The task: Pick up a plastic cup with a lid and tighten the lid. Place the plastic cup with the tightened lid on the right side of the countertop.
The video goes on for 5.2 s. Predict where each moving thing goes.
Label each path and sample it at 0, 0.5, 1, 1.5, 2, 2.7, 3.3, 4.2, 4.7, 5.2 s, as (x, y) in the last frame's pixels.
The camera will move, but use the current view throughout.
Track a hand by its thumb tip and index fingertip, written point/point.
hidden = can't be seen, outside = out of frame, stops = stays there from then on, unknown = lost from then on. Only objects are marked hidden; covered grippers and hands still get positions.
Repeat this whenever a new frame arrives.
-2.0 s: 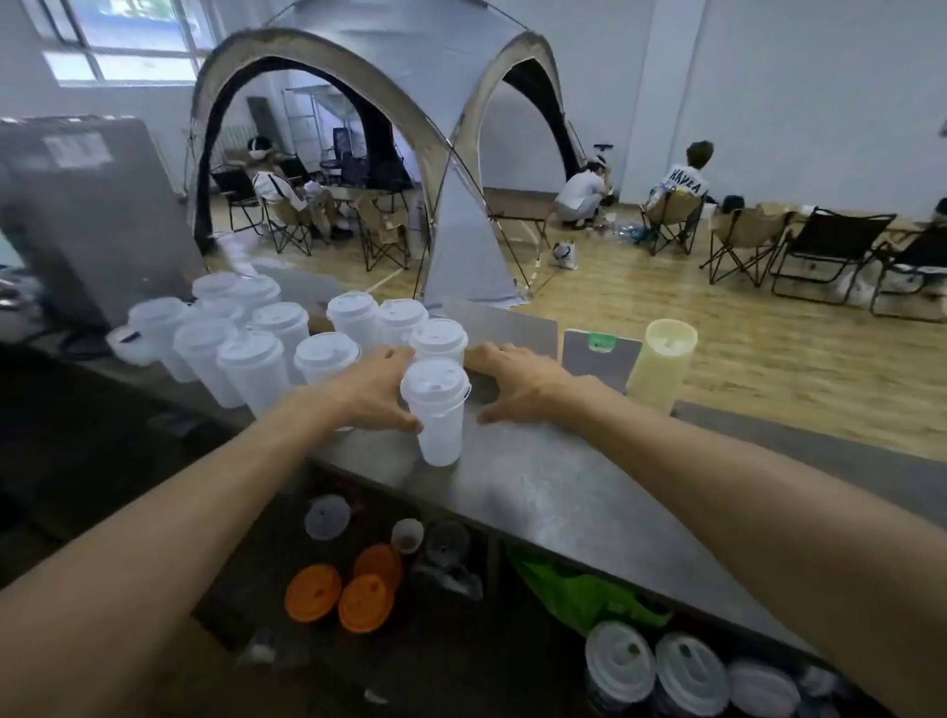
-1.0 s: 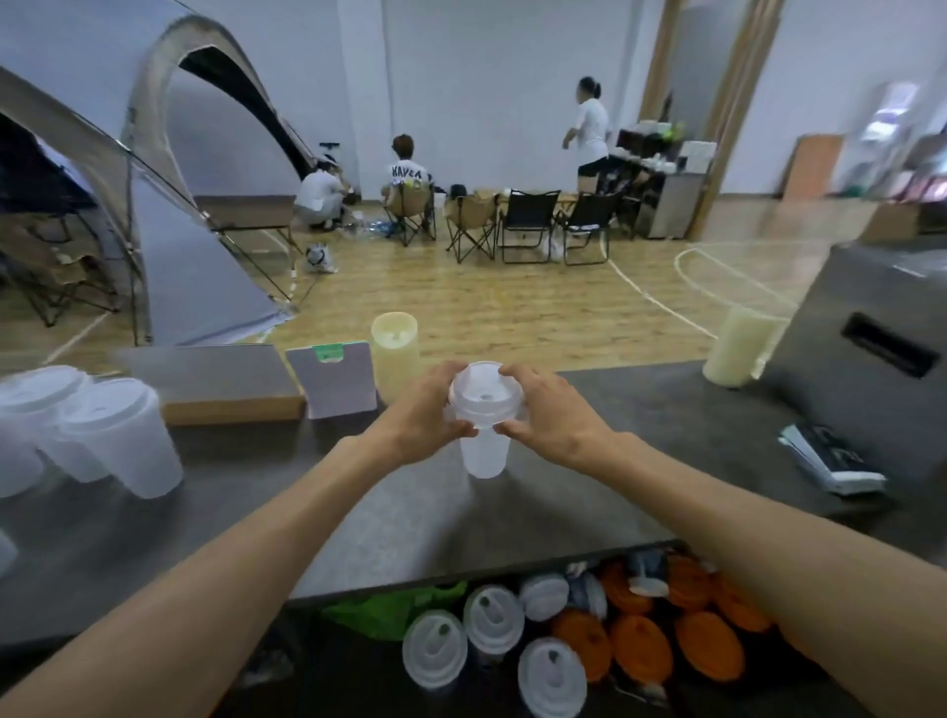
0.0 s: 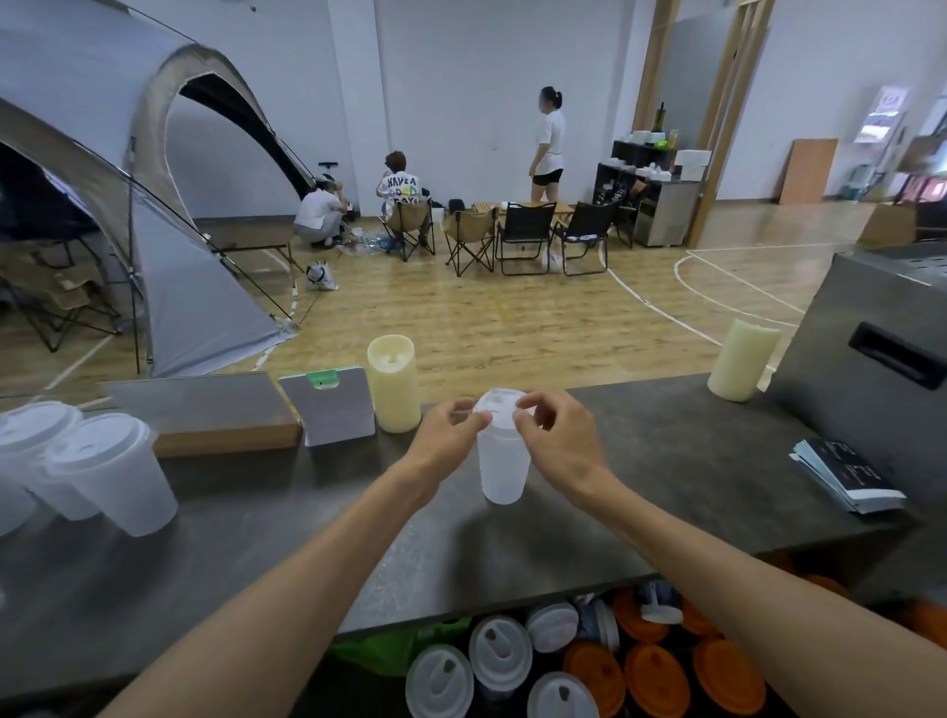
translucent lidded plastic cup: (503, 447) (511, 447) (517, 450) (512, 450) (512, 450) (512, 452) (514, 450) (660, 354) (665, 360) (680, 354)
left hand: (490, 411)/(480, 404) (489, 412)/(481, 403) (491, 409)/(493, 417) (490, 412)/(498, 396) (504, 385)/(517, 378) (502, 394)/(526, 387) (486, 406)/(514, 369) (667, 348)/(653, 336) (676, 352)/(661, 343) (541, 380)/(523, 349)
right hand: (519, 409)/(516, 407) (520, 383)/(528, 401) (521, 417)/(528, 393) (520, 414)/(518, 391) (519, 412)/(517, 389) (517, 412)/(517, 390) (525, 409)/(539, 389) (682, 329)/(685, 321) (693, 331)/(692, 328) (590, 335)/(598, 309)

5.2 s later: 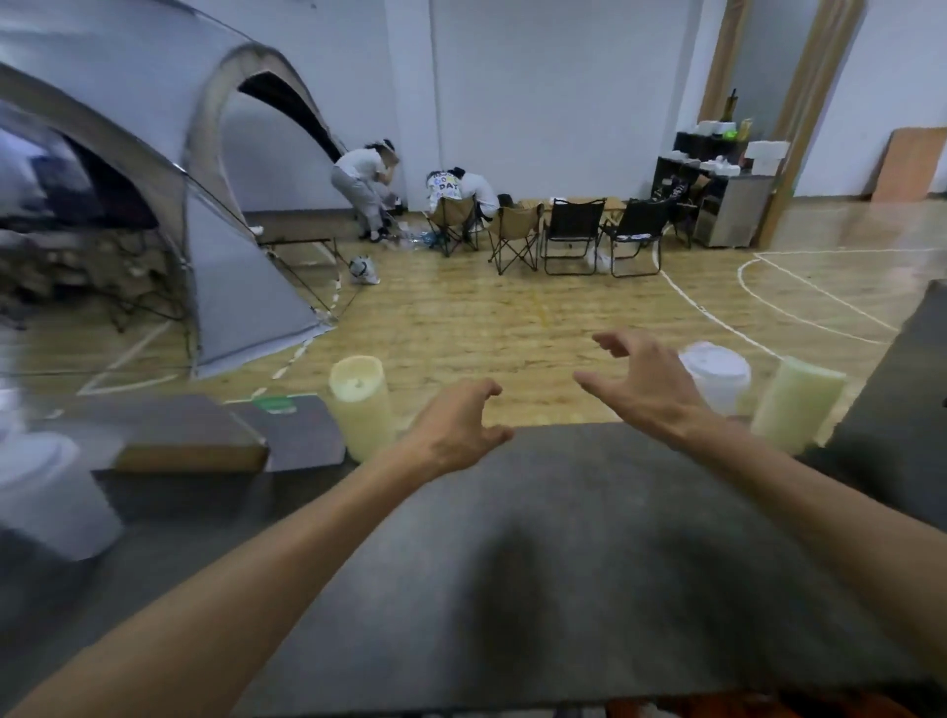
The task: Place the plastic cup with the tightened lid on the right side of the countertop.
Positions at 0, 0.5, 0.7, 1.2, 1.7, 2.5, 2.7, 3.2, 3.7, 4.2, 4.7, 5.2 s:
translucent lidded plastic cup: (53, 496) (53, 496) (53, 496) (129, 507) (385, 484) (413, 485) stops
left hand: (510, 426)/(497, 384) outside outside (65, 498)/(58, 465) (368, 481)/(358, 420) (378, 453)/(389, 415) (377, 453)/(388, 415) (377, 447)/(387, 412) (380, 461)/(383, 415) (366, 435)/(370, 420) (384, 435)/(394, 413) (387, 427)/(390, 419)
right hand: (574, 375)/(592, 340) (26, 492)/(87, 426) outside/(53, 436) (87, 515)/(125, 454) (371, 506)/(398, 451) (411, 422)/(425, 443) (415, 427)/(418, 444) (404, 462)/(417, 438) (409, 453)/(419, 418) (408, 452)/(401, 422) (401, 451)/(392, 418) (401, 451)/(389, 421)

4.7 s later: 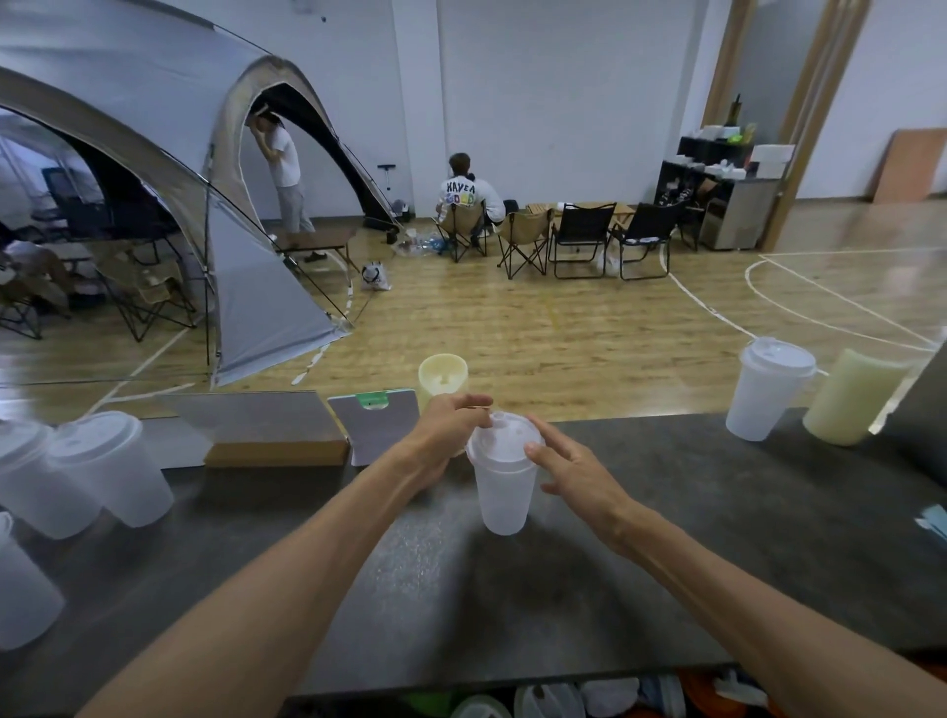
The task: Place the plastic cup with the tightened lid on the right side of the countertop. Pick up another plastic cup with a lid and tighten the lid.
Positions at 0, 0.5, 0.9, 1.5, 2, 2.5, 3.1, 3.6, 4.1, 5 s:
translucent lidded plastic cup: (505, 474) (505, 473) (505, 472) (504, 474) (504, 473) (502, 473) (540, 454) (714, 388) (719, 394) hidden
left hand: (490, 425)/(492, 405) (488, 418)/(493, 410) (478, 409)/(485, 400) (502, 404)/(509, 395) (499, 410)/(501, 411) (502, 418)/(501, 415) (551, 460)/(526, 416) (729, 381)/(688, 359) (727, 393)/(707, 375) (80, 577)/(26, 522)
right hand: (519, 437)/(512, 407) (518, 438)/(512, 409) (519, 438)/(510, 410) (521, 436)/(513, 408) (521, 441)/(512, 411) (521, 439)/(511, 409) (557, 426)/(561, 407) (741, 369)/(742, 354) (738, 379)/(748, 362) (170, 529)/(199, 483)

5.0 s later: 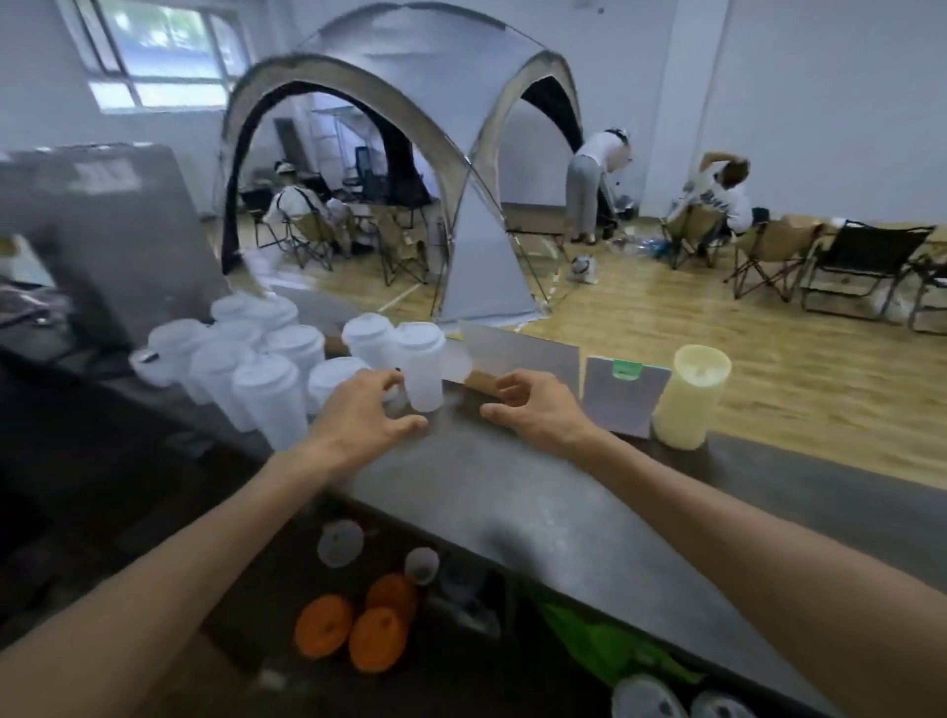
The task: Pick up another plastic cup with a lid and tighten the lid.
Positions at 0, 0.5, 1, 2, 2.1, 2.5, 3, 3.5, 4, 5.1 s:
translucent lidded plastic cup: (337, 389) (331, 400) (496, 412) (796, 493) (791, 492) (786, 489) (784, 486) (787, 483) (774, 486) (768, 487)
left hand: (427, 422)/(400, 377) (342, 412)/(332, 371) (505, 419)/(486, 374) (800, 479)/(768, 436) (790, 470)/(767, 425) (805, 469)/(776, 425) (802, 467)/(773, 423) (795, 462)/(770, 422) (755, 431)/(755, 434) (769, 441)/(775, 446)
right hand: (480, 413)/(495, 389) (341, 389)/(342, 368) (521, 410)/(502, 380) (810, 449)/(815, 440) (803, 443)/(803, 440) (814, 447)/(767, 453) (826, 466)/(783, 460) (793, 473)/(786, 446) (795, 472)/(778, 438) (795, 473)/(777, 437)

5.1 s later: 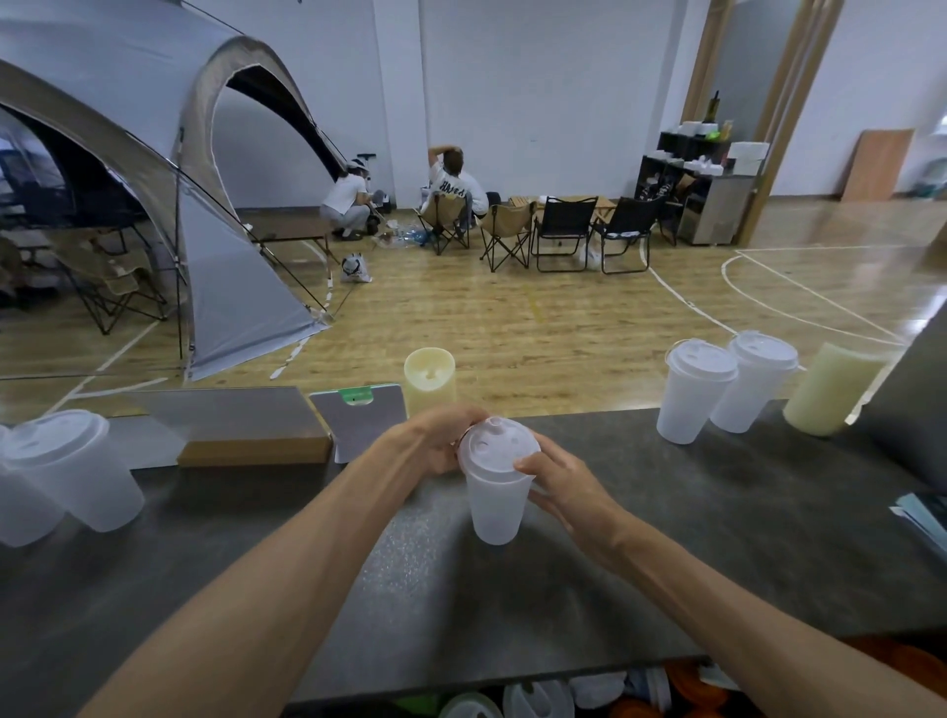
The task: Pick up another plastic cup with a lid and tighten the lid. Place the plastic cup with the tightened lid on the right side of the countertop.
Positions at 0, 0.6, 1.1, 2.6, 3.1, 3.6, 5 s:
translucent lidded plastic cup: (497, 480) (500, 481) (499, 481) (622, 388) stops
translucent lidded plastic cup: hidden hidden hidden hidden hidden outside (274, 505)
left hand: (495, 429)/(500, 433) (498, 402)/(507, 410) (499, 418)/(509, 418) (637, 376)/(604, 370) (635, 389)/(583, 374) (272, 441)/(244, 416) (324, 465)/(294, 446)
right hand: (510, 462)/(493, 430) (511, 460)/(496, 428) (511, 461)/(496, 424) (644, 363)/(637, 369) (663, 372)/(660, 397) (305, 442)/(306, 445) (343, 451)/(361, 441)

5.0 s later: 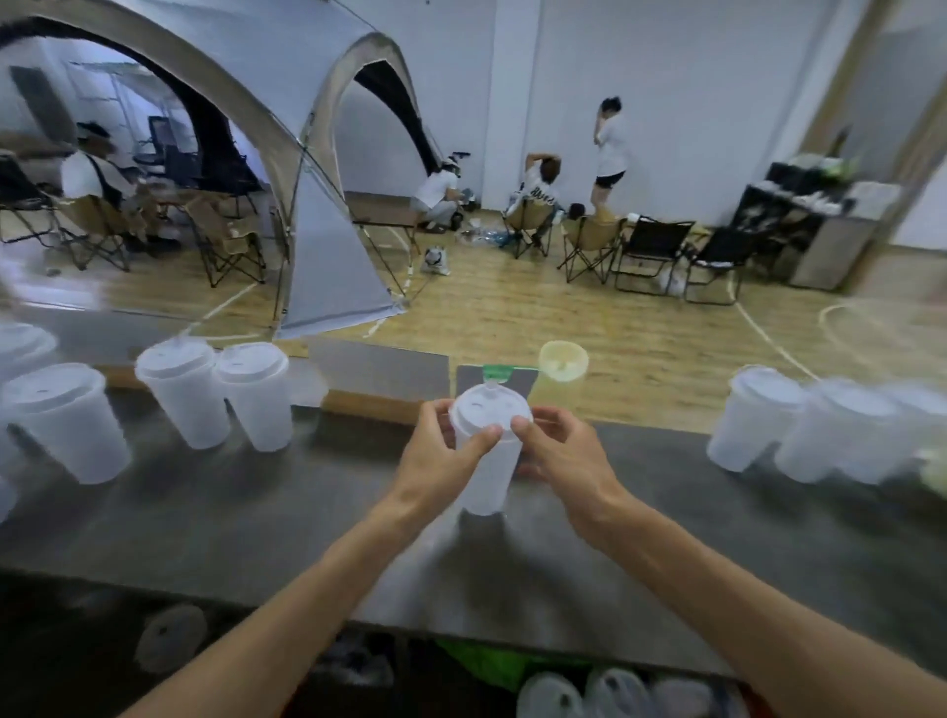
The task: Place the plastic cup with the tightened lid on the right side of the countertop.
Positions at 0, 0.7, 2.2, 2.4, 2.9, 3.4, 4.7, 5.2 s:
translucent lidded plastic cup: (487, 449) (714, 454) (696, 453) stops
left hand: (496, 427)/(463, 406) (676, 428)/(662, 404) (688, 440)/(655, 403) (661, 428)/(651, 405) (648, 404)/(649, 400) (643, 395)/(647, 403) (660, 411)/(669, 409) (660, 406)/(644, 420)
right hand: (512, 418)/(519, 414) (693, 420)/(684, 430) (687, 429)/(683, 415) (687, 430)/(684, 413) (688, 428)/(683, 410) (684, 429)/(688, 409) (683, 428)/(688, 406) (695, 424)/(684, 437)

